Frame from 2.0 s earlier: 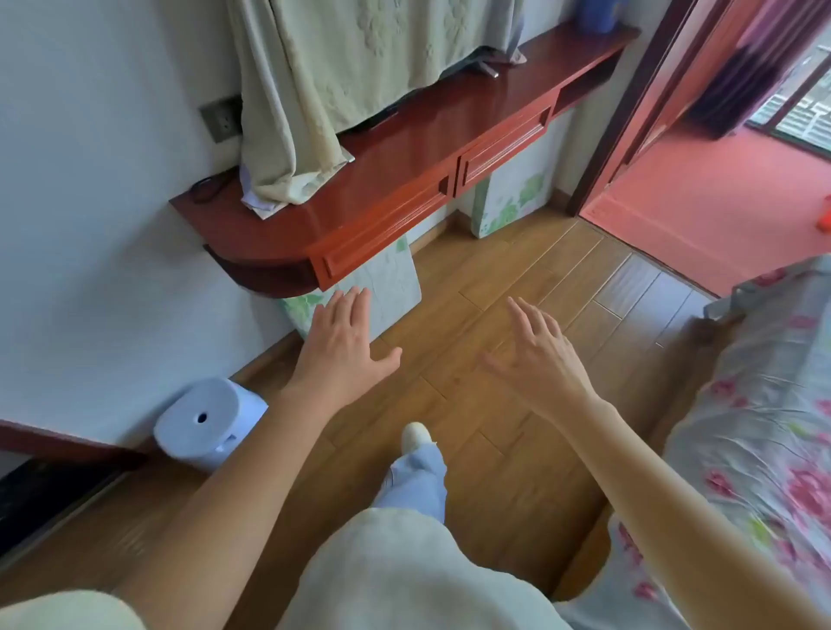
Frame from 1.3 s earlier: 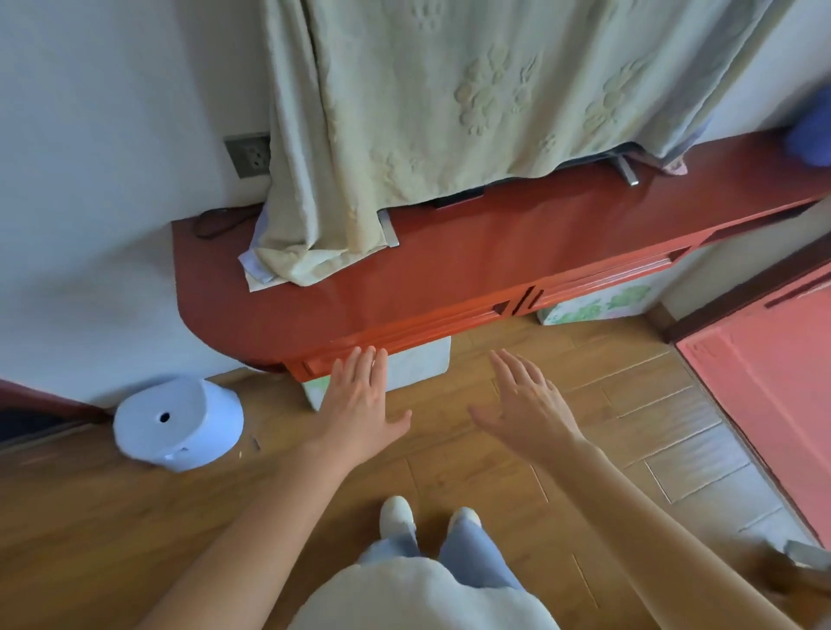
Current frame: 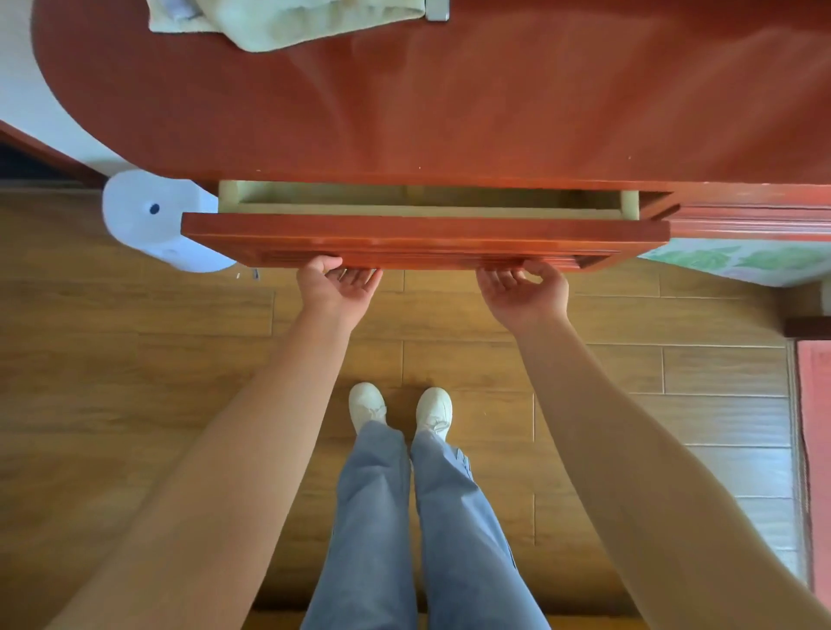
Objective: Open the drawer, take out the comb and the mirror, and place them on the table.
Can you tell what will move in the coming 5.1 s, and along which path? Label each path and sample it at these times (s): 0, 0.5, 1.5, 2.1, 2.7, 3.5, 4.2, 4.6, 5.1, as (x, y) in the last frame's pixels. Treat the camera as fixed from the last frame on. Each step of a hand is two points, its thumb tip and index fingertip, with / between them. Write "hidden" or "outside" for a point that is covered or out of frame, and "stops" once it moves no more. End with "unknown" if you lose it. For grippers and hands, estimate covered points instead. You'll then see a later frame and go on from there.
red-fronted wooden drawer: (426, 234) (424, 357) (426, 411) stops
yellow hand mirror: hidden (413, 246) (413, 246) (436, 255) (446, 261) (459, 109) (458, 66) (456, 65) (463, 82)
cream comb: hidden (512, 268) (512, 268) (513, 264) (520, 269) (637, 155) (584, 79) stops
left hand: (348, 266)/(356, 259) (336, 379)/(351, 368) (432, 298)/(393, 296) (418, 314)/(396, 314) (417, 311)/(398, 293) (449, 238)/(445, 219) (461, 138)/(441, 134) (460, 131)/(427, 116) (492, 158)/(453, 114)
right hand: (510, 265)/(506, 256) (521, 380)/(497, 361) (519, 287)/(531, 284) (491, 296)/(535, 287) (502, 293)/(521, 289) (616, 213)/(614, 200) (585, 109)/(602, 81) (587, 112)/(604, 87) (575, 287)/(570, 259)

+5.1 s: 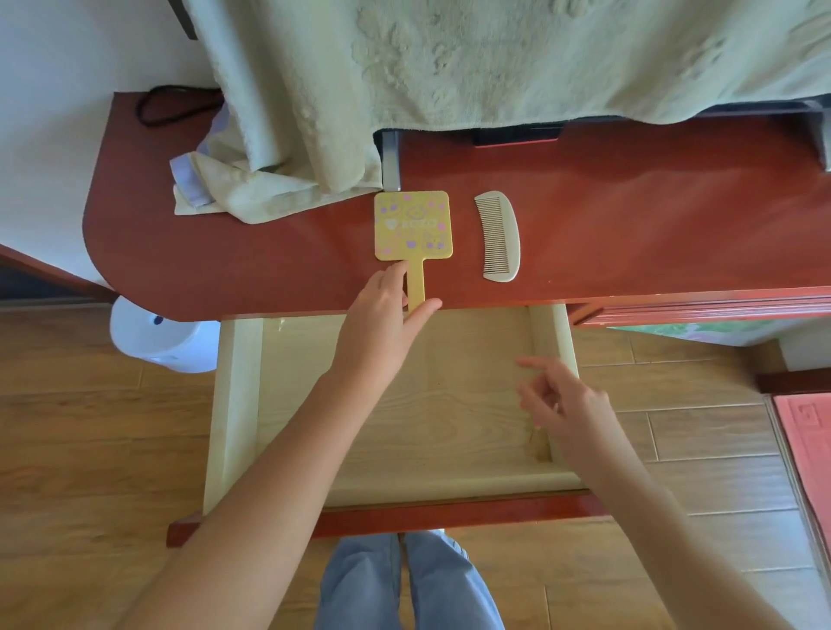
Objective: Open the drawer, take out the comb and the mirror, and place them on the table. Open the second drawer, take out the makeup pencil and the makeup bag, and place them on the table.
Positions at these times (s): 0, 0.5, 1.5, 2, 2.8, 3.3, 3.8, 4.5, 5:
red-fronted wooden drawer: (405, 513) (403, 510) (401, 381) (401, 329) (376, 324) stops
left hand: (438, 294)/(407, 261) (384, 544)/(342, 452) (380, 401)/(320, 313) (380, 334)/(316, 261) (359, 325)/(323, 272) (486, 385)/(456, 282) (734, 502)/(686, 336) outside/(795, 373) outside/(754, 295)
right hand: (519, 389)/(512, 365) (473, 522)/(509, 453) (459, 392)/(504, 307) (475, 326)/(505, 274) (486, 335)/(507, 283) (542, 394)/(596, 336) (777, 474)/outside outside outside

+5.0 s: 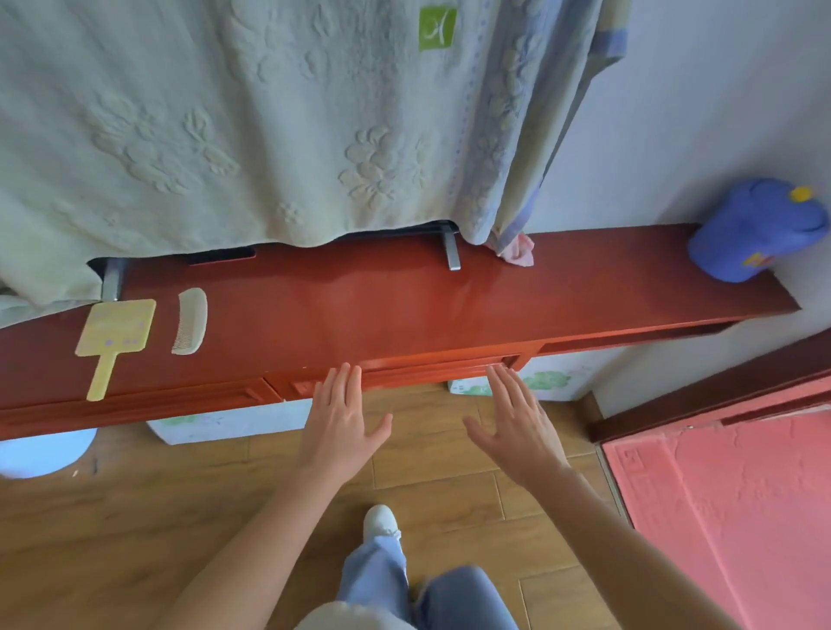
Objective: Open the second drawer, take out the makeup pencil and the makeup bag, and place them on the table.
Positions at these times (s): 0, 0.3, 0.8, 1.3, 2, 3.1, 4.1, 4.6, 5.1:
red-fronted wooden drawer: (405, 373) (405, 373) (408, 374) (415, 395) (437, 507) stops
dark brown makeup pencil: hidden hidden hidden (339, 372) (339, 372) (348, 424) (294, 311) stops
thin pale makeup pencil: hidden hidden hidden hidden (380, 419) (382, 422) (348, 296) (341, 307) (339, 306)
left hand: (391, 408)/(353, 364) (377, 407)/(355, 401) (358, 396)/(360, 388) (364, 428)/(362, 416) (373, 525)/(369, 505) (354, 428)/(341, 431) (297, 305)/(287, 308) (301, 299)/(282, 300) (434, 405)/(424, 401)
right hand: (467, 416)/(490, 365) (450, 403)/(461, 385) (467, 376)/(464, 363) (478, 403)/(474, 394) (482, 485)/(490, 492) (378, 427)/(393, 432) (359, 298)/(362, 307) (344, 307)/(357, 318) (497, 408)/(500, 408)

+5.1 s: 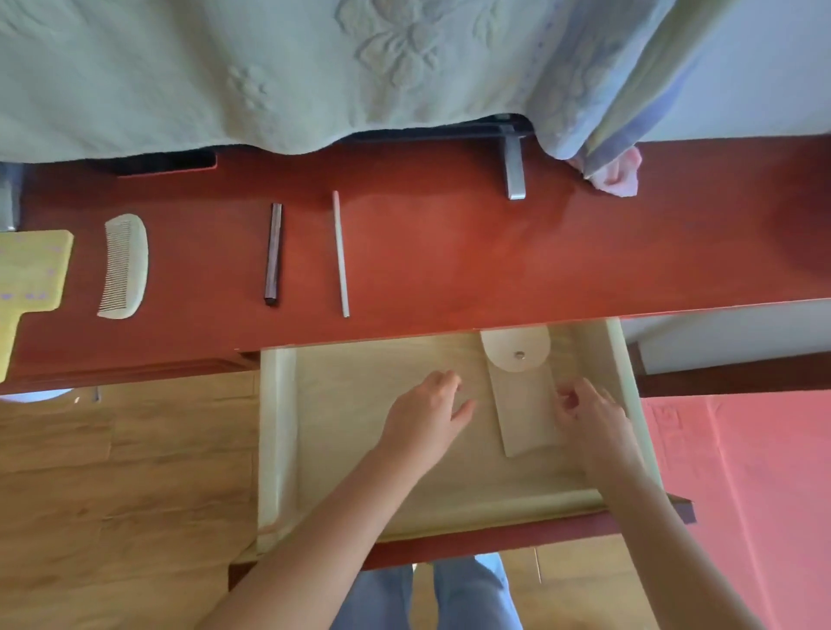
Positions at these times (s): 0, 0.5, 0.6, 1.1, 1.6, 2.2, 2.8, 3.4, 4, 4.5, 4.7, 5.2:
red-fronted wooden drawer: (474, 536) (474, 536) (474, 536) (474, 536) (474, 536) (474, 536) (474, 536) (476, 537) (468, 416) (468, 364) (474, 366) (579, 510)
cream makeup pouch: (525, 386) (522, 390) (526, 395) (540, 422) (529, 347) (465, 255) (463, 245) (455, 230) stops
left hand: (473, 395)/(457, 386) (509, 417)/(497, 406) (508, 423)/(497, 411) (511, 446)/(503, 449) (507, 381)/(501, 365) (457, 271)/(450, 209) (488, 332)/(482, 246) (416, 555)/(359, 480) (400, 418)/(352, 336) (391, 350)/(387, 295) (412, 357)/(388, 293) (514, 393)/(470, 285)
right hand: (557, 399)/(559, 397) (557, 403)/(559, 390) (558, 405)/(559, 396) (577, 422)/(591, 443) (577, 340)/(576, 354) (533, 288)/(528, 270) (554, 530)/(555, 494) (551, 530)/(581, 442) (526, 400)/(579, 319) (518, 338)/(556, 281) (520, 335)/(555, 280) (601, 389)/(658, 315)

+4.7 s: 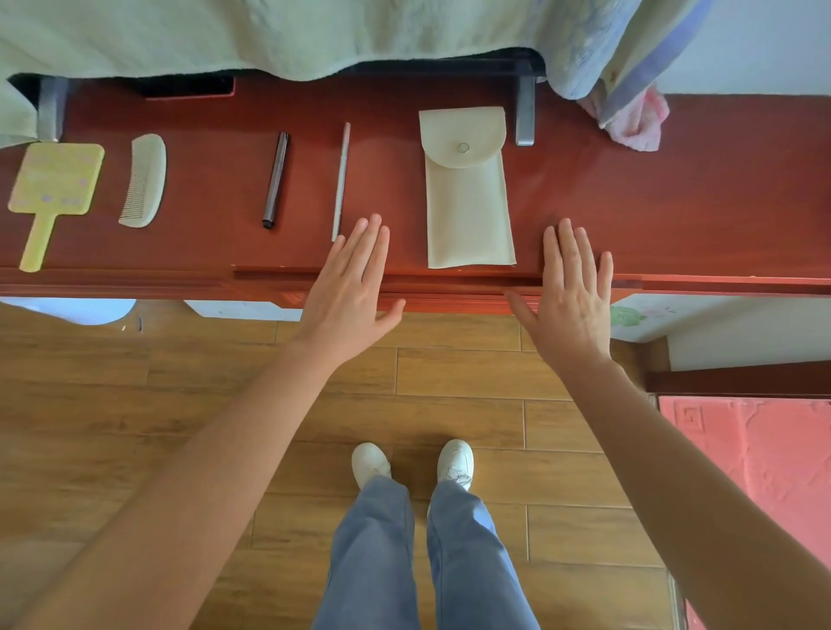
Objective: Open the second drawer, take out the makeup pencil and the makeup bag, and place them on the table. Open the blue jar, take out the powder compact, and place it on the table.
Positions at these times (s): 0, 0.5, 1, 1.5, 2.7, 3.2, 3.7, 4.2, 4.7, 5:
red-fronted wooden drawer: (439, 291) (414, 304) stops
left hand: (399, 296)/(381, 230) (472, 319)/(444, 212) outside outside outside outside outside outside outside outside
right hand: (509, 285)/(554, 234) (571, 334)/(643, 265) outside outside outside outside outside outside outside outside

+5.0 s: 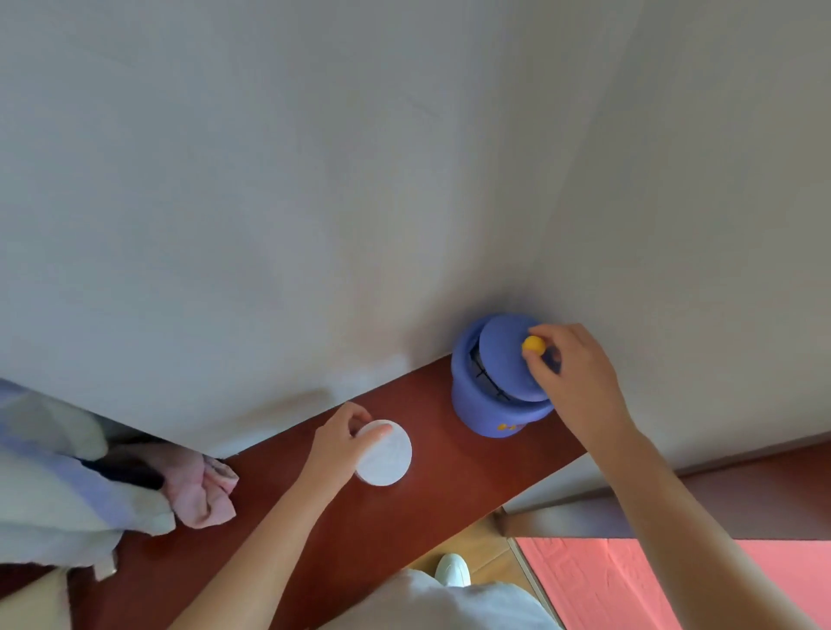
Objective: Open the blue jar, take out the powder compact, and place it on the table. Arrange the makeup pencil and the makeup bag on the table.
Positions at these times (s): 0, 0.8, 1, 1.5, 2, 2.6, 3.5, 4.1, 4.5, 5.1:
round white powder compact: (382, 452) (372, 466) (365, 468) (365, 468) (365, 468) (365, 468) hidden hidden hidden hidden
left hand: (387, 427)/(376, 424) (380, 439)/(368, 425) (367, 434)/(348, 407) (205, 567)/(135, 540) outside unknown
right hand: (530, 351)/(529, 339) (500, 356)/(510, 335) (424, 375)/(437, 349) (216, 514)/(213, 444) outside outside unknown

